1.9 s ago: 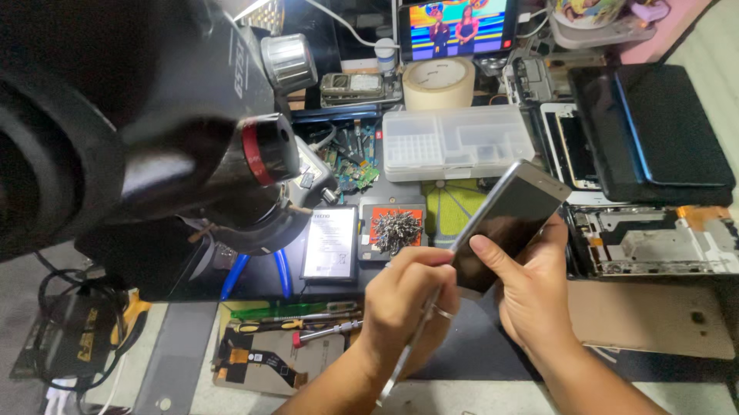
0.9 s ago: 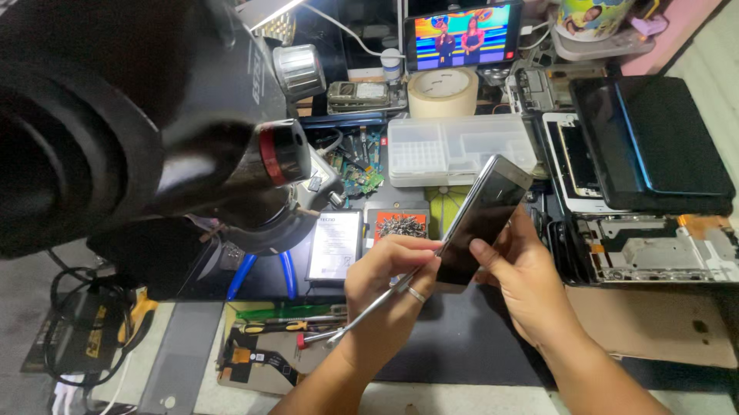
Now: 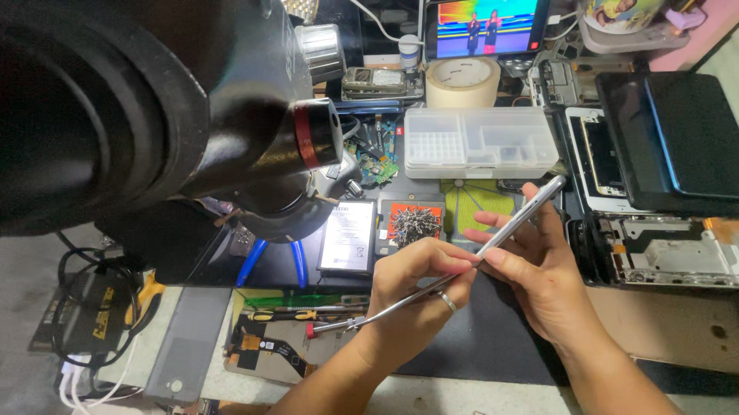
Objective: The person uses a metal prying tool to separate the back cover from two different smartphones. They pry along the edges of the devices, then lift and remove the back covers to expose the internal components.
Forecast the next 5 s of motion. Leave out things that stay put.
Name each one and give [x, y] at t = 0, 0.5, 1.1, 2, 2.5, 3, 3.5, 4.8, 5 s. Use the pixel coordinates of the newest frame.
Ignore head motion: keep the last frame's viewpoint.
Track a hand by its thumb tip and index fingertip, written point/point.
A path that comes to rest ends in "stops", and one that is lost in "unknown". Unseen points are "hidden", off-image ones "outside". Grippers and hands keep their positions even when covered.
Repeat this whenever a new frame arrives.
rose gold smartphone: [517, 221] [544, 220] [541, 223] [580, 221] [556, 217] [555, 216] [575, 216] [559, 217] [555, 219]
metal prying tool: [409, 300] [455, 356] [430, 334] [469, 373] [413, 317] [413, 307] [444, 344] [412, 304] [408, 298]
left hand: [473, 274]/[463, 269] [485, 299]/[484, 294] [481, 283]/[473, 280] [489, 300]/[485, 299] [471, 277]/[457, 277] [473, 274]/[459, 272] [486, 289]/[475, 291] [473, 285]/[464, 277] [474, 287]/[465, 277]
right hand: [496, 254]/[527, 187] [515, 248]/[555, 187] [505, 252]/[557, 183] [529, 245]/[598, 188] [516, 245]/[578, 174] [499, 260]/[579, 171] [515, 256]/[578, 181] [505, 260]/[563, 174] [502, 265]/[554, 177]

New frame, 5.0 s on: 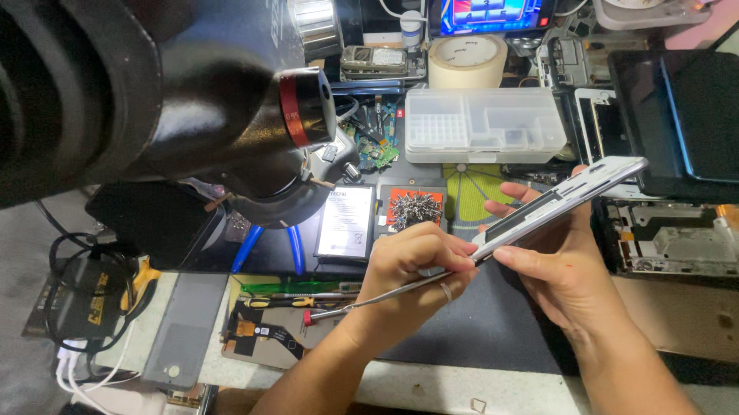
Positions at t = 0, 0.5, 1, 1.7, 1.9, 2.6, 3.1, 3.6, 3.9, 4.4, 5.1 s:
rose gold smartphone: [558, 206] [559, 207] [559, 205] [562, 206] [565, 207] [543, 211] [546, 210] [542, 210] [548, 210] [538, 214] [538, 211]
metal prying tool: [404, 288] [414, 306] [416, 327] [431, 328] [432, 324] [407, 297] [424, 324] [427, 330] [427, 332] [401, 306] [400, 296]
left hand: [472, 277]/[463, 267] [482, 269]/[467, 269] [484, 278]/[478, 281] [488, 273]/[477, 281] [484, 272]/[471, 280] [477, 278]/[463, 276] [477, 275]/[463, 287] [470, 275]/[459, 279] [479, 273]/[460, 292] [474, 278]/[453, 288] [474, 274]/[457, 277]
right hand: [502, 254]/[557, 163] [517, 247]/[550, 175] [544, 236]/[542, 192] [546, 239]/[545, 188] [548, 240]/[546, 187] [545, 244]/[522, 186] [552, 237]/[521, 194] [548, 230]/[519, 204] [558, 236]/[527, 194] [557, 241]/[512, 192] [562, 239]/[509, 189]

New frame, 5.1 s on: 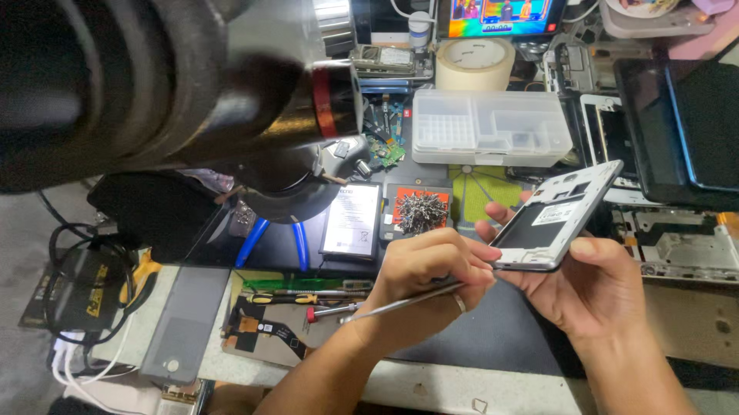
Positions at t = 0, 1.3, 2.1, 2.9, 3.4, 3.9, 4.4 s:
rose gold smartphone: [554, 218] [529, 273] [556, 293] [574, 294] [559, 294] [555, 292] [584, 302]
metal prying tool: [416, 299] [424, 380] [537, 314] [518, 264] [493, 250] [499, 181] [532, 244]
left hand: [491, 279]/[474, 281] [470, 370]/[459, 354] [556, 342]/[555, 307] [577, 302]/[577, 280] [555, 275]/[540, 230] [552, 231]/[529, 201] [581, 261]/[557, 238]
right hand: [580, 246]/[523, 195] [567, 306]/[494, 244] [582, 308]/[516, 289] [487, 300]/[621, 272] [495, 291]/[595, 267] [488, 292]/[580, 268] [513, 299]/[610, 280]

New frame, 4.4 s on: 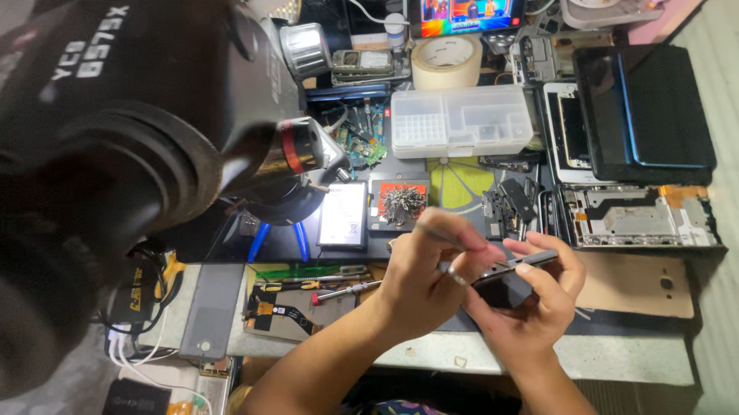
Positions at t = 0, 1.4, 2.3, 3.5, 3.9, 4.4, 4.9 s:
rose gold smartphone: [510, 280] [499, 277] [515, 282] [549, 243] [549, 243] [552, 246] [548, 183]
metal prying tool: [453, 241] [428, 233] [459, 241] [471, 336] [502, 354] [507, 342] [441, 283]
left hand: [490, 252]/[469, 236] [475, 260]/[456, 248] [503, 275]/[486, 260] [523, 305]/[513, 294] [528, 304]/[513, 316] [528, 303]/[510, 319] [507, 252]/[490, 243]
right hand: [461, 280]/[524, 262] [450, 280]/[527, 267] [465, 298]/[523, 281] [533, 251]/[593, 243] [532, 247]/[591, 238] [530, 252]/[591, 244] [529, 200]/[595, 176]

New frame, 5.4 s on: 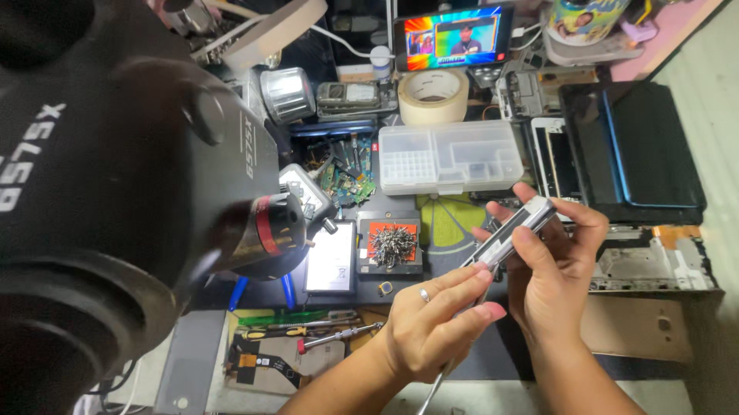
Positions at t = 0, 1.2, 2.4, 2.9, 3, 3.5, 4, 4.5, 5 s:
rose gold smartphone: [508, 237] [473, 262] [472, 254] [489, 242] [498, 236] [501, 235] [486, 244] [499, 235] [503, 226]
metal prying tool: [450, 357] [380, 264] [379, 298] [394, 349] [421, 359] [479, 365] [405, 274] [405, 288] [444, 337]
left hand: [499, 311]/[483, 303] [436, 266]/[417, 259] [442, 285]/[428, 277] [456, 302]/[439, 299] [468, 302]/[459, 300] [490, 307]/[480, 314] [452, 265]/[442, 265] [457, 266]/[442, 266] [467, 290]/[463, 283]
right hand: [519, 233]/[556, 204] [456, 274]/[502, 241] [450, 278]/[489, 241] [475, 253]/[519, 223] [482, 248]/[525, 219] [493, 237]/[539, 217] [483, 241]/[528, 212] [470, 253]/[521, 183] [479, 241]/[528, 187]

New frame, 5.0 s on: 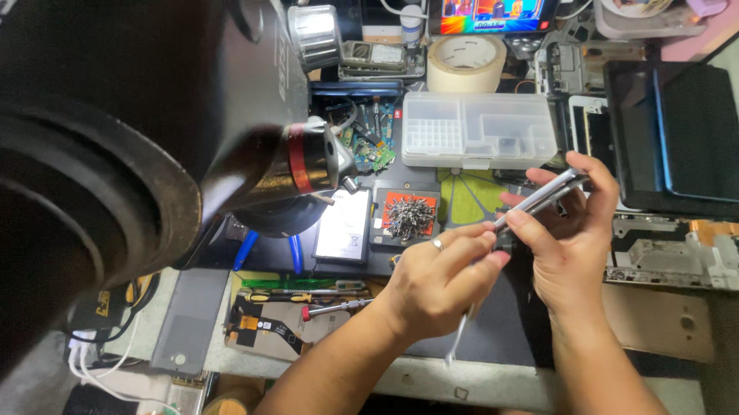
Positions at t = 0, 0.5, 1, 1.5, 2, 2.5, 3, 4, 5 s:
rose gold smartphone: [540, 203] [609, 198] [598, 201] [603, 208] [607, 208] [597, 207] [590, 208] [595, 210] [552, 199]
metal prying tool: [469, 311] [454, 327] [497, 338] [514, 338] [515, 334] [469, 296] [433, 242] [479, 314] [397, 221]
left hand: [498, 265]/[496, 257] [487, 272]/[502, 270] [513, 269]/[514, 274] [521, 274]/[515, 283] [530, 266]/[525, 275] [499, 246]/[505, 242] [492, 237]/[479, 237] [505, 271]/[500, 269] [447, 214]/[433, 212]
right hand: [511, 217]/[574, 163] [623, 194]/[691, 158] [595, 199]/[669, 178] [595, 216]/[678, 196] [599, 216]/[686, 204] [582, 211]/[674, 200] [578, 211]/[664, 186] [587, 218]/[669, 191] [575, 208]/[578, 168]

